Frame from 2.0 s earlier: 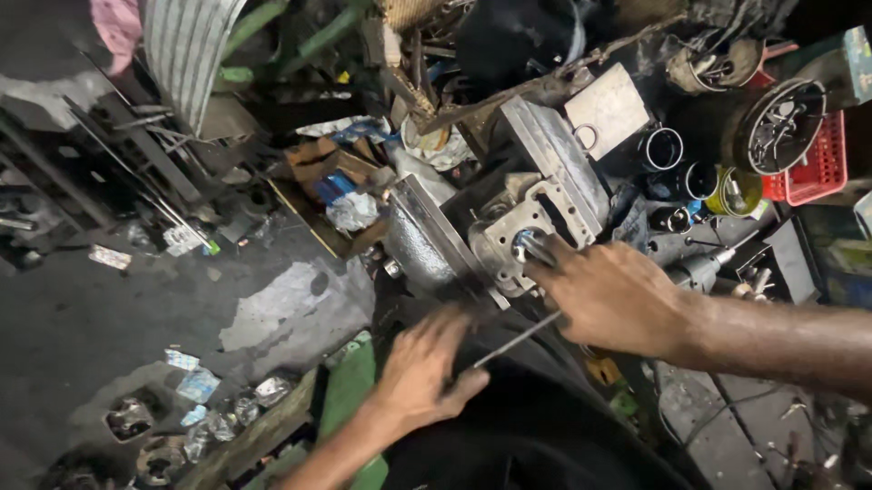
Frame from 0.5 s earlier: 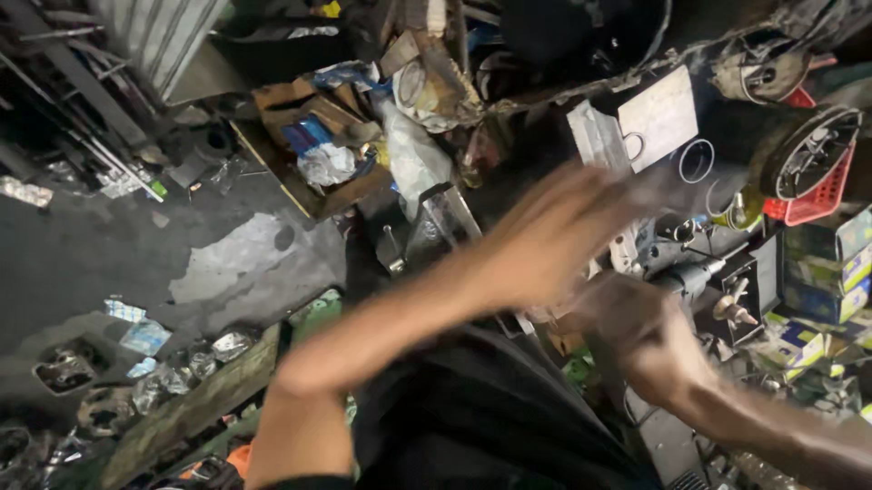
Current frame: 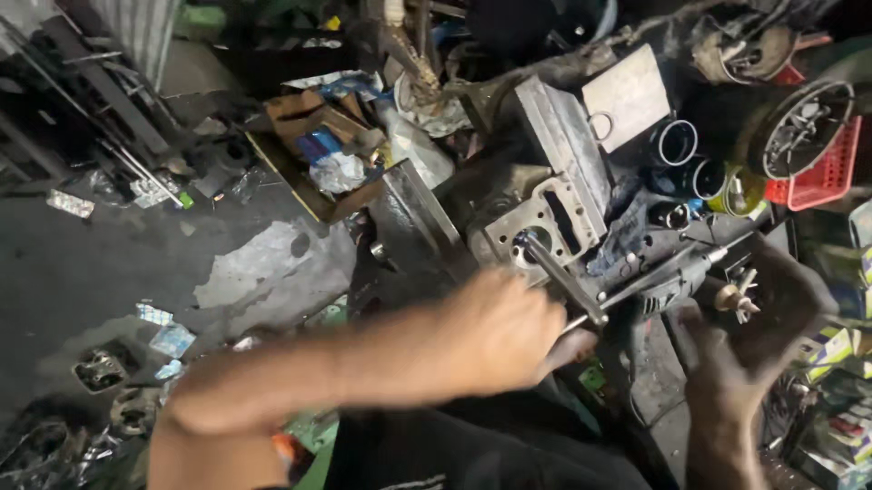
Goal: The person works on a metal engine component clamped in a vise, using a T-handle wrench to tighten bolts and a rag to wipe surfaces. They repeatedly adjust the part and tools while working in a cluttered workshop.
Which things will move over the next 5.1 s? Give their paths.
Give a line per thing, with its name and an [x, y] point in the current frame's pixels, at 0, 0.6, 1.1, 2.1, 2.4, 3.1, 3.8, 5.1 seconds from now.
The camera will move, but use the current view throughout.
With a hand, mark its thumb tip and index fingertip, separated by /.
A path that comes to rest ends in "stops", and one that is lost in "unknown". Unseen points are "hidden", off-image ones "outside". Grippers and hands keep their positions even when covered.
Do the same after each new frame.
metal T-handle tool with blue collar: [570, 286] [583, 317] [581, 294] [572, 301] [559, 277] [598, 293] [584, 294] [580, 289]
left hand: [596, 337]/[529, 324] [602, 308]/[601, 246] [603, 311]/[511, 311] [683, 228]/[629, 218] [502, 381]/[471, 373] [746, 251]/[735, 207] [548, 423]/[528, 301] [719, 242]/[725, 160]
right hand: [691, 307]/[724, 264] [567, 363]/[561, 318] [629, 313]/[679, 256] [686, 311]/[675, 262] [575, 333]/[543, 269] [634, 309]/[610, 266] [601, 359]/[581, 296] [573, 277]/[558, 267]

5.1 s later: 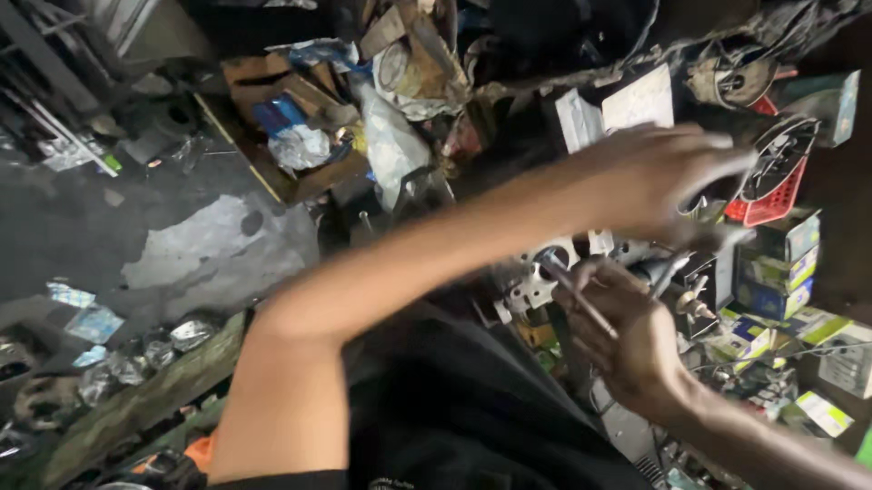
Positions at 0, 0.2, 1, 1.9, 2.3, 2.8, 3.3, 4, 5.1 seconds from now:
metal T-handle tool with blue collar: [583, 302] [590, 296] [590, 308] [558, 294] [607, 309] [747, 437] [629, 325] [613, 264] [626, 314]
left hand: [724, 261]/[732, 178] [711, 299]/[670, 260] [602, 316]/[629, 257] [505, 398]/[487, 317] [722, 291]/[745, 247] [526, 124]/[534, 109] [437, 160]/[433, 152] [408, 173]/[400, 145] [424, 153]/[421, 140]
right hand: [577, 289]/[561, 277] [628, 288]/[612, 276] [563, 328]/[557, 342] [579, 344]/[565, 316] [616, 291]/[585, 287] [675, 383]/[683, 359] [607, 320]/[644, 309] [603, 255]/[624, 251] [609, 283]/[626, 274]

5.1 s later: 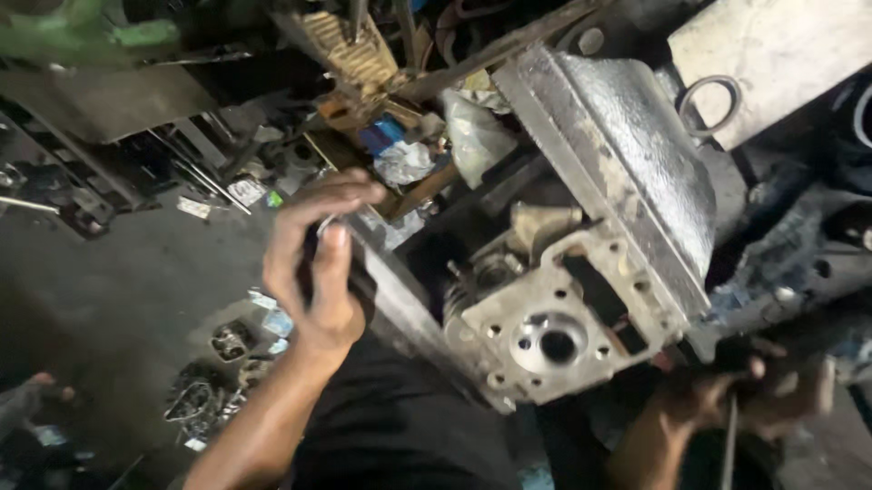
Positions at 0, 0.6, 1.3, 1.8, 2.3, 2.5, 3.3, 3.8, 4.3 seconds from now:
metal T-handle tool with blue collar: [777, 391] [635, 456] [606, 348] [661, 402] [583, 335] [606, 348] [601, 350] [651, 396] [574, 362]
left hand: [340, 220]/[351, 198] [361, 241]/[363, 221] outside/[548, 488] [859, 363]/[862, 318] [461, 449]/[475, 380] outside/[468, 374] [498, 454]/[477, 432] outside/[840, 295] outside
right hand: [739, 336]/[774, 319] outside/[616, 410] [635, 417]/[582, 351] [767, 463]/[755, 376] [579, 415]/[558, 320] [610, 440]/[598, 389] [620, 426]/[575, 332] [643, 409]/[612, 378] [674, 437]/[594, 365]

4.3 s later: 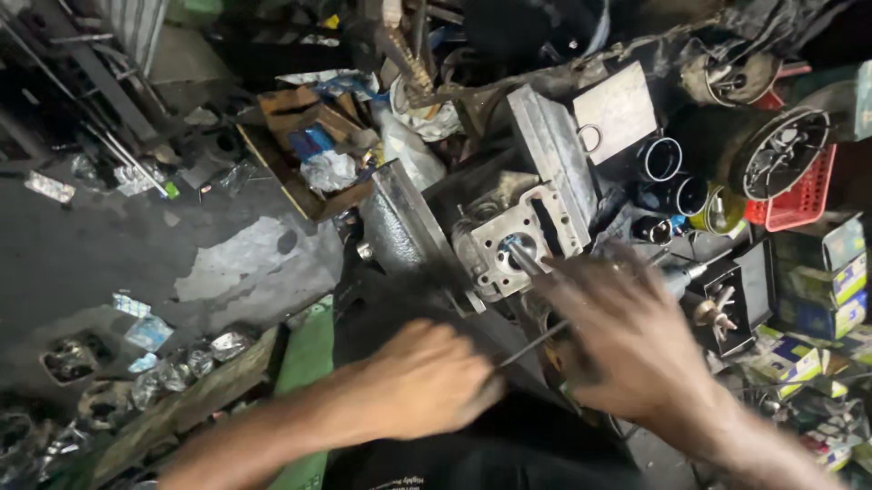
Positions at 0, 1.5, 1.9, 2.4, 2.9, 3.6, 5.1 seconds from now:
metal T-handle tool with blue collar: [541, 278] [607, 281] [589, 258] [592, 283] [587, 275] [580, 263] [552, 327]
left hand: [511, 379]/[461, 381] [432, 203]/[437, 198] [412, 207]/[416, 204] [411, 201]/[408, 208] [396, 213]/[401, 220] [418, 312]/[472, 258] [539, 362]/[572, 307]
right hand: [596, 323]/[556, 276] [587, 284]/[586, 271] [576, 260]/[590, 250] [561, 286]/[579, 286] [559, 282]/[576, 283] [562, 271]/[577, 266] [586, 423]/[667, 409]

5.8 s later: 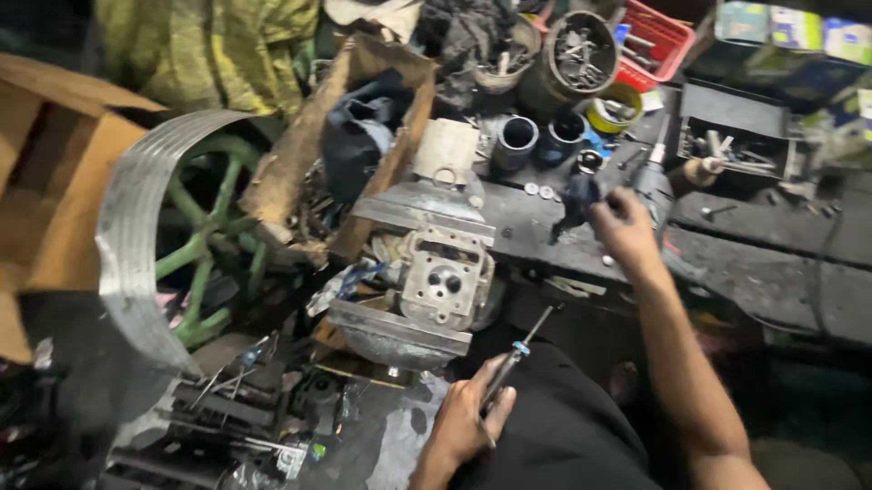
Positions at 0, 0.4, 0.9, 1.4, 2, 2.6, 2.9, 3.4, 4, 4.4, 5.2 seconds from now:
metal T-handle tool with blue collar: [501, 374] [532, 405] [618, 385] [633, 388] [599, 408] [551, 399] [565, 403] [541, 402] [575, 356] [568, 263] [532, 216]
small dirty blue rag: [578, 201] [558, 394] [643, 344] [626, 365] [586, 388] [545, 370] [562, 232] [539, 177] stops
small metal engine valve: hidden hidden hidden hidden hidden hidden [630, 172] [630, 172] [630, 172] [630, 172] [640, 137]
left hand: [513, 391]/[509, 354] [546, 413]/[537, 391] [659, 392]/[637, 380] [701, 398]/[680, 383] [648, 434]/[625, 384] [567, 413]/[550, 398] [577, 429]/[558, 401] [523, 408]/[541, 409] [575, 329]/[580, 343] [573, 229]/[583, 254] [565, 240]/[559, 223]
right hand: [594, 205]/[600, 204] [603, 424]/[571, 380] [736, 367]/[715, 334] [731, 398]/[699, 355] [646, 435]/[639, 409] [586, 402]/[563, 384] [582, 281]/[577, 244] [596, 418]/[581, 378] [641, 371]/[626, 323] [688, 298]/[688, 288] [663, 161]/[667, 145]

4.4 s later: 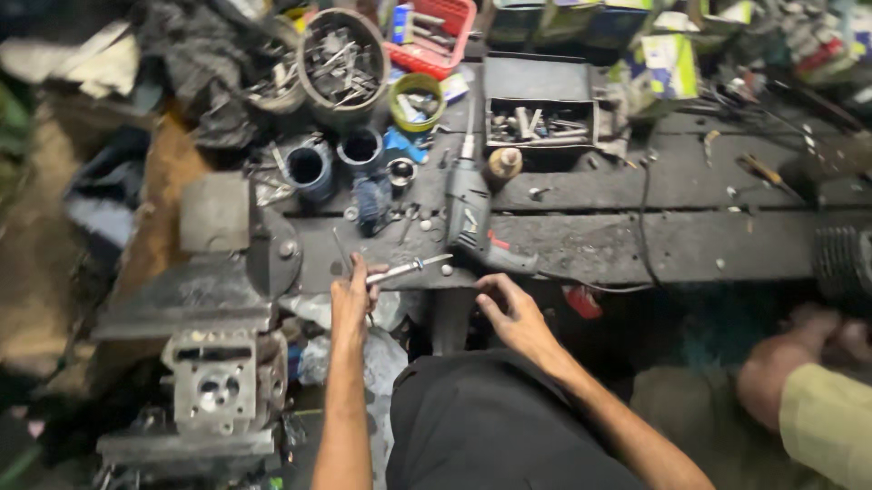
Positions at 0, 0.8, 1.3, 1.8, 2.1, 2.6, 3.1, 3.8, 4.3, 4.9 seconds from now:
metal T-handle tool with blue collar: [395, 272] [348, 234] stops
small metal engine valve: [444, 158] [434, 116] [403, 206] [140, 341] [147, 345] [208, 356] [238, 357] hidden hidden hidden
left hand: [358, 255]/[384, 272] [346, 273]/[335, 257] [359, 379]/[346, 368] [361, 454]/[333, 446] outside outside outside [101, 362]/[104, 352] [85, 359]/[131, 379] [69, 355]/[115, 373]
right hand: [478, 299]/[479, 286] [437, 151]/[434, 134] [390, 250]/[392, 207] [107, 404]/[127, 386] [99, 414]/[117, 411] [108, 442]/[87, 444] [122, 415]/[108, 414] [119, 430]/[117, 424] [136, 423]/[129, 415] [136, 442]/[100, 429]

